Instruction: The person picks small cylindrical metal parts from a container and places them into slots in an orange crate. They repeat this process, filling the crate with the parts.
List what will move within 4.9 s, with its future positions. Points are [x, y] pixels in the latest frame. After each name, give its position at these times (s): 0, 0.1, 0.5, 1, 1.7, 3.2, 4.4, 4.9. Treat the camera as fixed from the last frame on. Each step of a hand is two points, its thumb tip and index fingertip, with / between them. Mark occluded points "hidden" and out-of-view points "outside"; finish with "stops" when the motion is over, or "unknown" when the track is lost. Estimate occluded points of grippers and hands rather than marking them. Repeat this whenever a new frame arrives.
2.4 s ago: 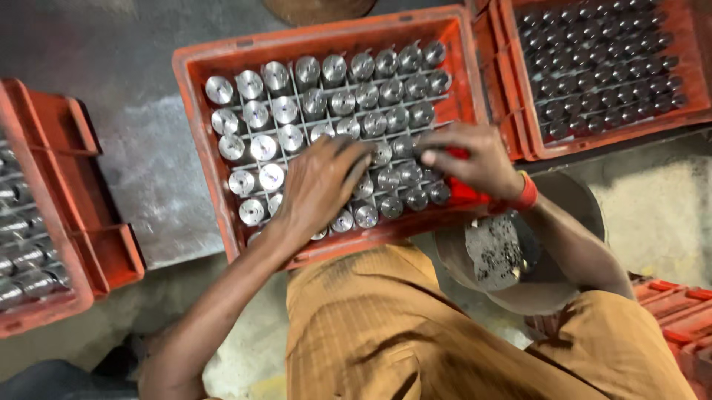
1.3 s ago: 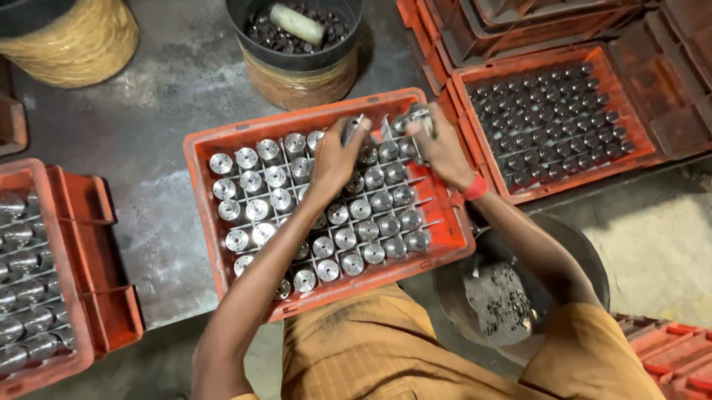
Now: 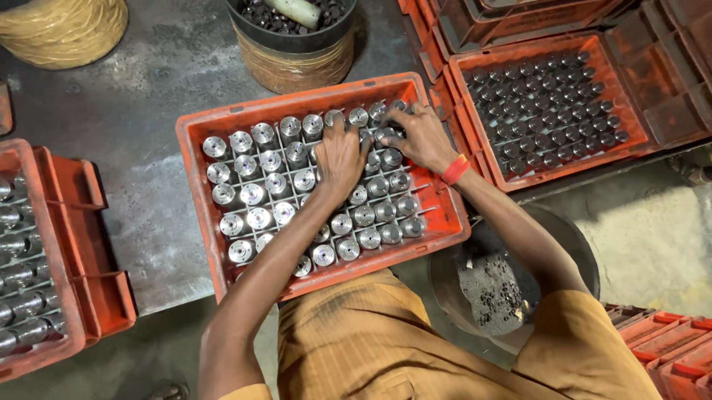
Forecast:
pair of steel cylinders: [389, 136] [388, 136] [420, 140] [392, 135] stops
pair of steel cylinders: hidden hidden hidden [367, 163] [379, 174] [357, 166] stops
pair of steel cylinders: hidden hidden hidden [397, 160] [433, 169] hidden hidden hidden
pair of steel cylinders: hidden hidden hidden hidden hidden hidden [409, 208] [461, 194]
left hand: [372, 141]/[355, 134] [372, 138]/[355, 136] [355, 114]/[367, 129] [368, 167]/[364, 152] [381, 154]/[385, 161] [387, 186]/[368, 186] [374, 223]/[381, 204] [394, 191]/[399, 193]
right hand: [382, 143]/[386, 122] [381, 142]/[385, 120] [413, 124]/[411, 110] [395, 158]/[398, 137] [420, 155]/[421, 138] [401, 192]/[402, 177] [414, 218]/[412, 203] [461, 196]/[458, 177]

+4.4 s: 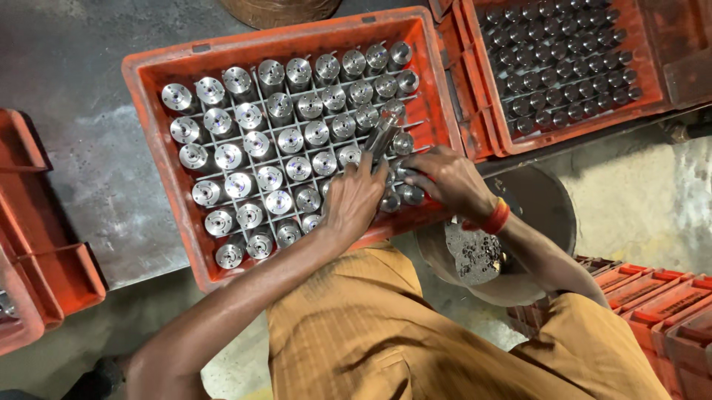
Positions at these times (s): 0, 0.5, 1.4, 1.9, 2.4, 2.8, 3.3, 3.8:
pair of steel cylinders: [388, 56] [388, 56] [388, 56] [388, 56] [388, 56] [388, 56] [406, 74] [454, 83]
pair of steel cylinders: [373, 172] [389, 178] hidden hidden hidden hidden hidden hidden
pair of steel cylinders: [405, 170] [467, 158] [391, 174] stops
pair of steel cylinders: hidden hidden [367, 201] [378, 217] [354, 211] [348, 212] stops
pair of steel cylinders: [400, 198] [400, 198] [405, 195] [424, 199] [397, 197] stops
pair of steel cylinders: hidden hidden hidden hidden hidden hidden [366, 67] [379, 41]
left hand: [366, 185]/[374, 164] [392, 153]/[396, 153] [376, 200]/[376, 192] [382, 230]/[385, 194] [360, 198]/[366, 185] [352, 123]/[351, 109] [391, 48]/[390, 48] outside/[399, 28]
right hand: [409, 180]/[408, 163] [466, 159]/[462, 137] [422, 207]/[408, 191] [423, 223]/[411, 188] [399, 144]/[400, 127] [414, 91]/[417, 81] [397, 99]/[402, 76] [456, 67]/[447, 49]

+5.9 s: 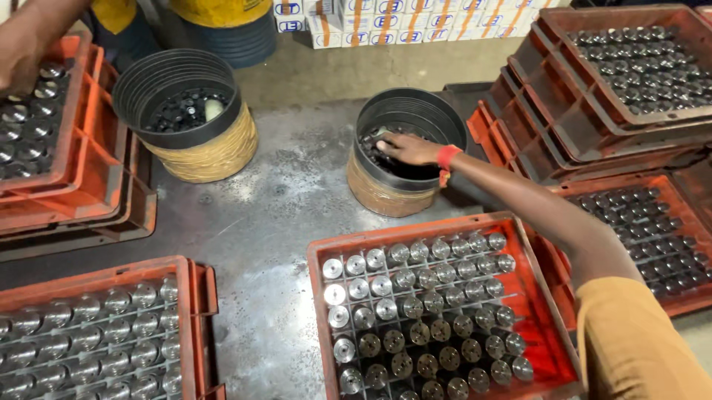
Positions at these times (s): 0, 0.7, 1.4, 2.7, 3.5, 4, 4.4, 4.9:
handful of small black caps: hidden hidden [404, 143] [400, 386] outside outside outside outside
right hand: [377, 147]/[372, 139] [379, 176]/[368, 155] [384, 122]/[384, 136] [383, 392]/[383, 377] [401, 323]/[392, 318] [410, 394]/[395, 398] [402, 383]/[390, 378] [426, 399]/[414, 397]

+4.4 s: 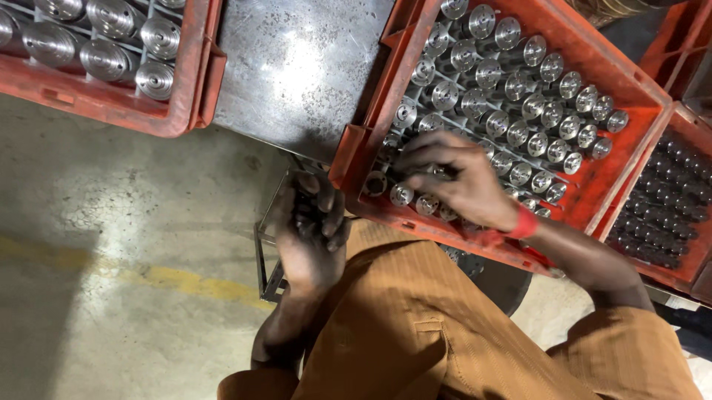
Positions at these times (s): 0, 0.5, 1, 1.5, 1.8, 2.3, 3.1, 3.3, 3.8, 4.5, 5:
handful of small black caps: [311, 217] [337, 222] [406, 223] [363, 225] [381, 219] [377, 209] [426, 244] [389, 225] [434, 259] [396, 238] [430, 247]
left hand: [285, 187]/[313, 191] [322, 195]/[342, 200] [420, 213]/[423, 168] [356, 199]/[373, 202] [413, 220]/[413, 192] [363, 179]/[387, 193] [430, 208]/[437, 222] [384, 193]/[402, 201] [444, 239]/[442, 246] [399, 208]/[411, 219] [451, 254]/[452, 223]
right hand: [412, 181]/[404, 170] [416, 206]/[407, 199] [426, 232]/[429, 204] [422, 223]/[422, 214] [434, 226]/[434, 208] [442, 229]/[445, 223] [469, 239]/[479, 230] [466, 239]/[468, 234] [460, 257]/[464, 237] [489, 248]/[489, 239] [479, 258]/[473, 244]

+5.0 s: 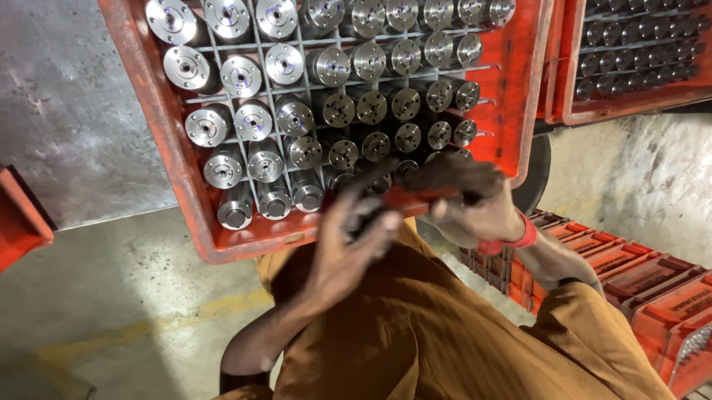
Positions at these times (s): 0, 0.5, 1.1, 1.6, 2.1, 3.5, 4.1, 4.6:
handful of small black caps: [365, 219] [344, 224] [408, 217] [358, 211] [408, 211] [362, 211] [373, 208] [377, 217]
left hand: [387, 218]/[380, 178] [331, 194]/[351, 193] [427, 208]/[422, 177] [349, 173]/[377, 164] [426, 202]/[422, 172] [356, 178]/[375, 175] [374, 173]/[397, 169] [389, 184]/[387, 145]
right hand: [426, 201]/[414, 187] [442, 175]/[442, 164] [447, 201]/[447, 194] [463, 166]/[463, 156] [450, 200]/[443, 190] [439, 143]/[438, 128] [450, 139]/[456, 122] [441, 110]/[440, 95]

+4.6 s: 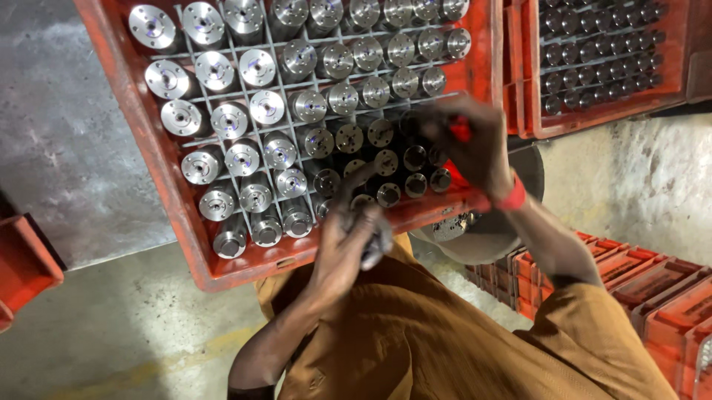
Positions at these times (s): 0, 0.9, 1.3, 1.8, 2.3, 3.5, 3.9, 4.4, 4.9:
handful of small black caps: [367, 239] [371, 217] hidden hidden hidden hidden hidden hidden hidden
left hand: [374, 208]/[372, 171] [372, 196]/[375, 159] [366, 165]/[368, 147] [347, 126]/[360, 123] [350, 117]/[358, 116] [333, 114]/[341, 112] [333, 117]/[340, 114] [331, 121]/[335, 121] [391, 182]/[378, 138]
right hand: [420, 135]/[418, 122] [432, 139]/[429, 123] [412, 126]/[408, 105] [402, 33]/[404, 18] [428, 1]/outside [418, 8]/outside [417, 9]/outside [420, 12]/outside [403, 200]/[385, 175]

